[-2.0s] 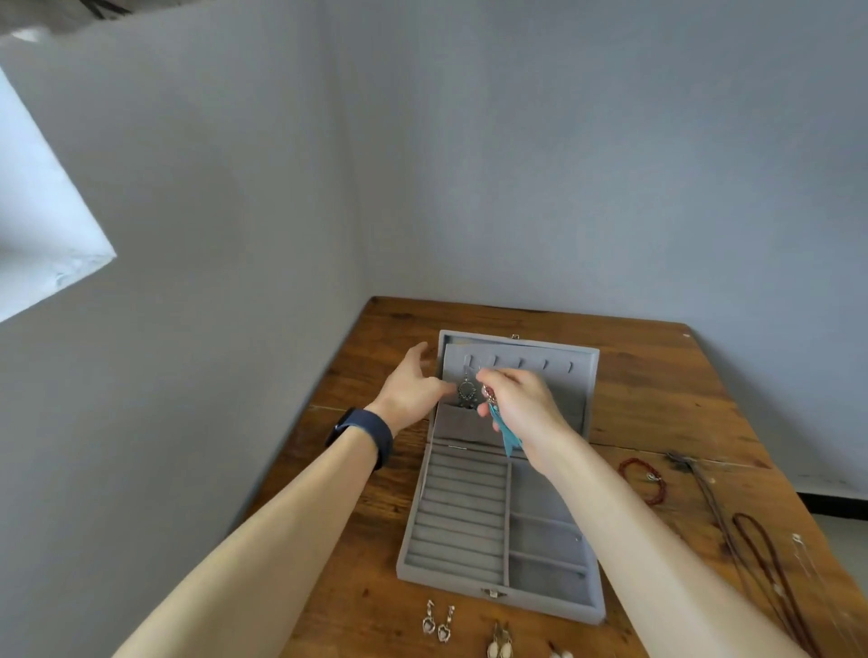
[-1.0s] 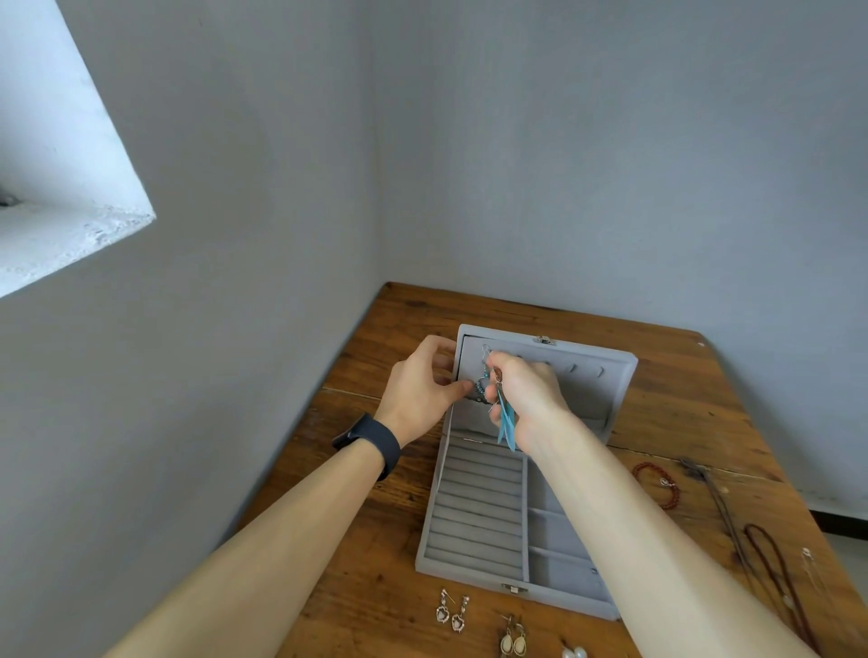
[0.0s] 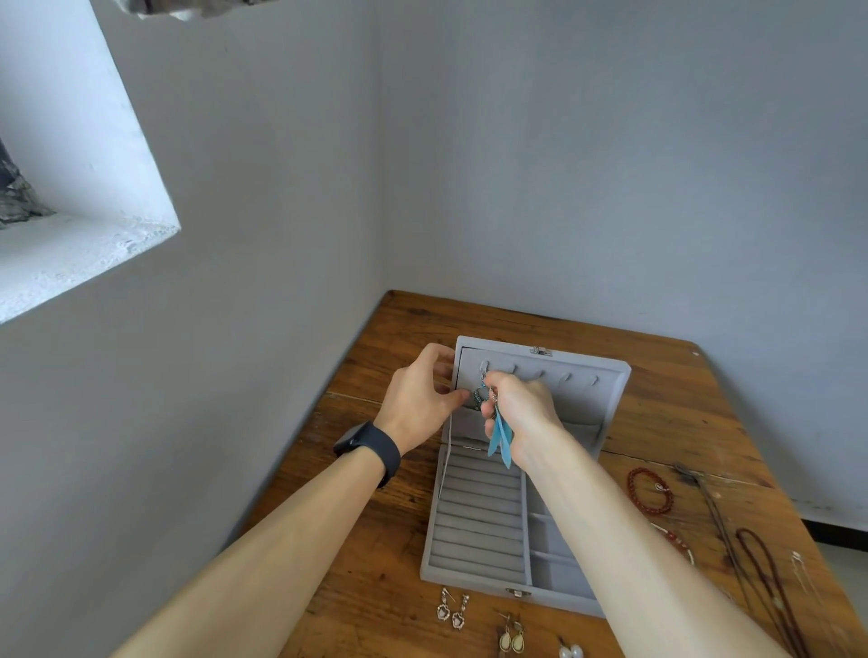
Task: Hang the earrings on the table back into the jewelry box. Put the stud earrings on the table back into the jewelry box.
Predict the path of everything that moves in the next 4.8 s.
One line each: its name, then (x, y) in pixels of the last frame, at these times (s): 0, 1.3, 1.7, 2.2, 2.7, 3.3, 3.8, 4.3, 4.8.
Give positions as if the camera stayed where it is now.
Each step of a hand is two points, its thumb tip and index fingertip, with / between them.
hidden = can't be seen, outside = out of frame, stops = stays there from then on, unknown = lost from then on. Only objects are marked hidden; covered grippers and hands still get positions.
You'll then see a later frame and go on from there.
turquoise feather earring: (498, 426) (486, 398) (485, 398) (483, 399) (482, 398) (487, 388) stops
left hand: (467, 389)/(456, 352) (466, 390)/(455, 356) (466, 390)/(456, 356) (467, 391)/(457, 357) (466, 391)/(455, 354) (469, 382)/(458, 346) (469, 438)/(457, 399) (395, 599)/(383, 534) (394, 598)/(384, 534)
right hand: (487, 373)/(484, 387) (512, 414)/(504, 404) (508, 414)/(509, 409) (508, 432)/(518, 417) (499, 437)/(499, 416) (531, 439)/(523, 411) (528, 501)/(520, 467) (481, 639)/(485, 609) (462, 593)/(467, 590)

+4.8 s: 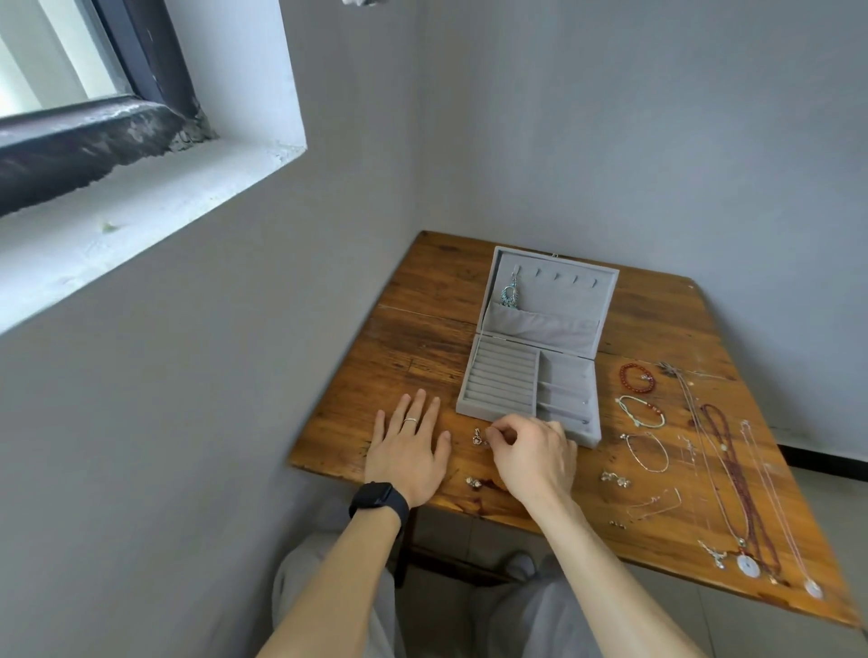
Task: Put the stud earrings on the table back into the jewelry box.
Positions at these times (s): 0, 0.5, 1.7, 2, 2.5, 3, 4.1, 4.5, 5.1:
silver drop earring: (488, 440) (616, 507) (589, 438) (551, 393) (531, 376) (531, 368) stops
silver drop earring: (477, 437) (477, 437) (460, 401) (443, 395) (438, 399) (440, 395) (472, 373) (512, 370) (521, 364)
left hand: (443, 427)/(433, 393) (459, 427)/(455, 422) (454, 384)/(461, 379) (436, 377)/(444, 377) (436, 380)/(439, 378) (434, 383)/(440, 377) (470, 362)/(477, 357) (514, 355)/(516, 355) (526, 348)/(528, 350)
right hand: (491, 424)/(495, 426) (625, 495)/(619, 489) (591, 434)/(591, 430) (557, 381)/(557, 379) (532, 363)/(528, 367) (532, 353)/(533, 356) (568, 390)/(580, 368) stops

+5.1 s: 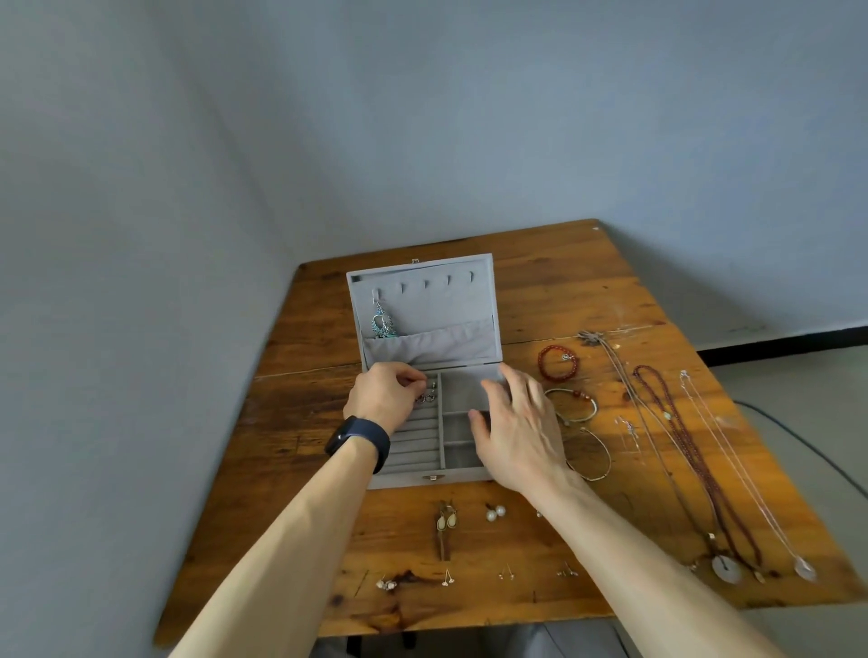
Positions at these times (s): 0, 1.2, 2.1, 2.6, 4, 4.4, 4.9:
gold oval earring: (450, 518) (450, 518) (581, 516) (609, 540) (371, 437) (371, 407) (374, 401)
gold oval earring: (441, 521) (441, 521) (441, 521) hidden (318, 506) stops
left hand: (422, 377)/(424, 378) (335, 488)/(313, 454) (335, 515)/(309, 481) (446, 512)/(426, 500) (306, 493)/(308, 482) stops
right hand: (476, 412)/(489, 385) (470, 477)/(467, 457) (592, 523)/(581, 514) (611, 548)/(603, 543) (375, 425)/(364, 430) (372, 391)/(368, 393) (376, 383)/(373, 383)

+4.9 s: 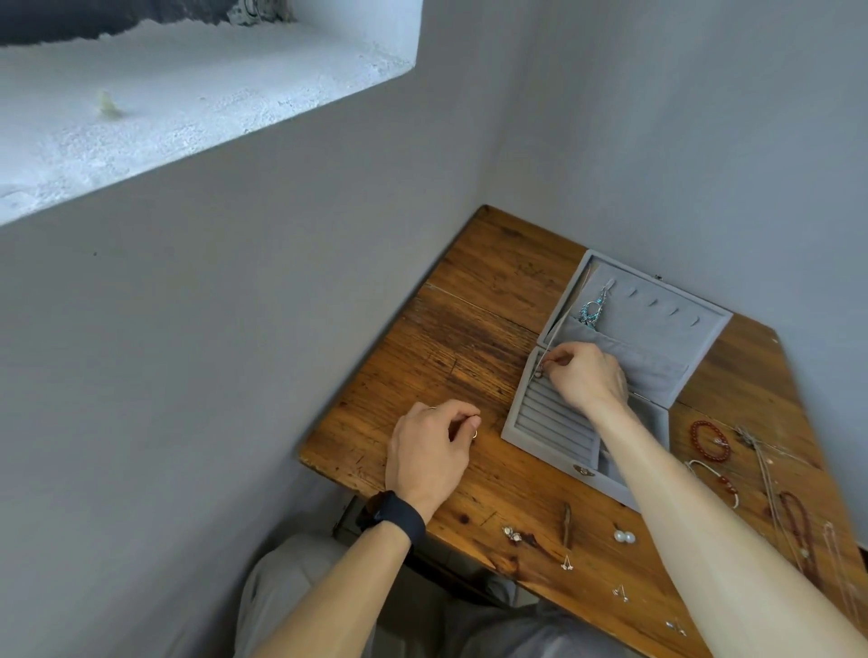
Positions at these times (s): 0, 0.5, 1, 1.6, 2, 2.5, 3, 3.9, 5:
gold oval earring: (475, 434) (505, 433) (540, 432) (551, 391) (550, 377) stops
pearl stud earring: (629, 537) (629, 537) (629, 537) (629, 537) (629, 537) (629, 537) (629, 537) (703, 577) (723, 619)
pearl stud earring: (620, 536) (620, 536) (620, 536) (620, 536) (620, 536) (620, 536) (620, 536) (620, 536) (641, 532)
left hand: (476, 415)/(478, 408) (472, 420)/(481, 408) (534, 428)/(536, 399) (547, 423)/(525, 370) (562, 442)/(522, 371) (561, 443)/(522, 371) (560, 444)/(525, 374) (515, 457)/(506, 424) (648, 531)/(648, 520)
right hand: (550, 358)/(543, 356) (560, 351)/(557, 347) (547, 432)/(542, 422) (558, 379)/(551, 377) (554, 362)/(549, 363) (557, 360)/(554, 357) (612, 414)/(606, 398) (704, 580)/(705, 569) (722, 628)/(726, 612)

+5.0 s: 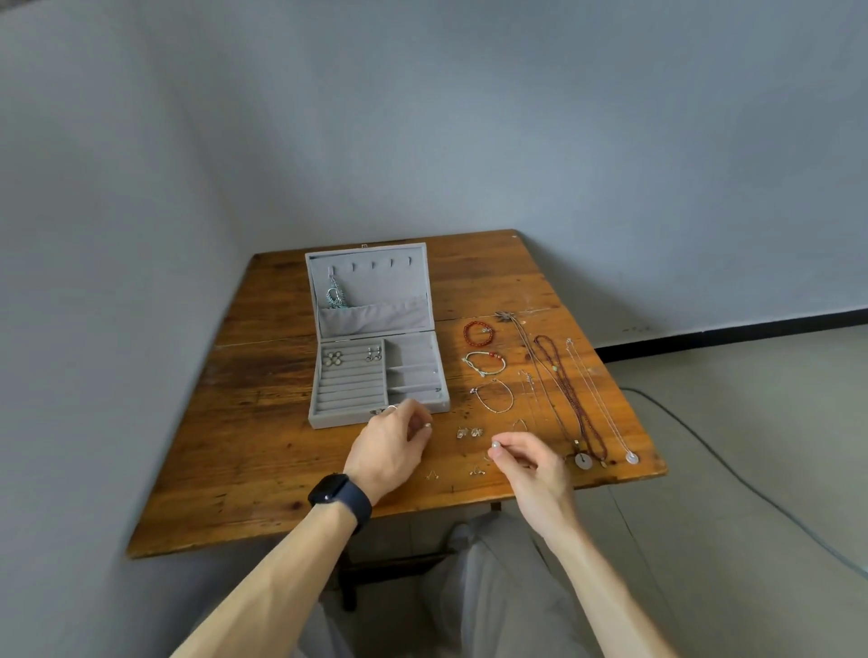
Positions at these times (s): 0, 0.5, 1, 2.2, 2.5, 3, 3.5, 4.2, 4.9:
pearl stud earring: (495, 445) (427, 385) (378, 364) stops
pearl stud earring: (429, 426) (276, 422) (283, 419) (367, 368) stops
left hand: (428, 423)/(427, 415) (278, 420)/(273, 413) (280, 421)/(281, 410) (363, 364)/(363, 359) (375, 363)/(375, 360) (371, 363)/(373, 360) (369, 370)/(372, 356) (370, 359)/(377, 348) (372, 360)/(366, 358)
right hand: (495, 451)/(491, 439) (426, 389)/(427, 384) (380, 359)/(374, 359) (467, 445)/(482, 417) (484, 448)/(490, 431) (478, 447)/(482, 430) stops

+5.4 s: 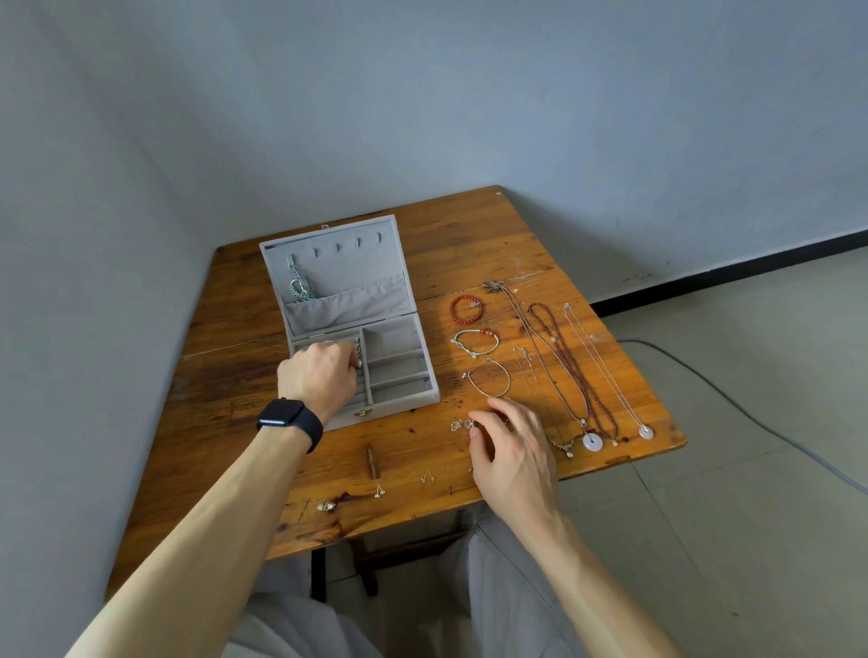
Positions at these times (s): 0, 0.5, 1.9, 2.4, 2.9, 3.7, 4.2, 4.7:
small silver cluster stud earring: (469, 423) (468, 424) (418, 383) (335, 374) (325, 364) (329, 372) stops
small silver cluster stud earring: (457, 426) (457, 426) (272, 435) (254, 432) stops
left hand: (343, 359)/(348, 361) (368, 360)/(367, 354) (275, 442)/(269, 449) (253, 439)/(249, 423) stops
right hand: (477, 434)/(476, 417) (477, 434)/(476, 423) (428, 387)/(424, 385) (343, 375)/(340, 366) (334, 360)/(324, 359) (328, 364)/(327, 362) (353, 350)/(344, 348) (378, 446)/(370, 437)

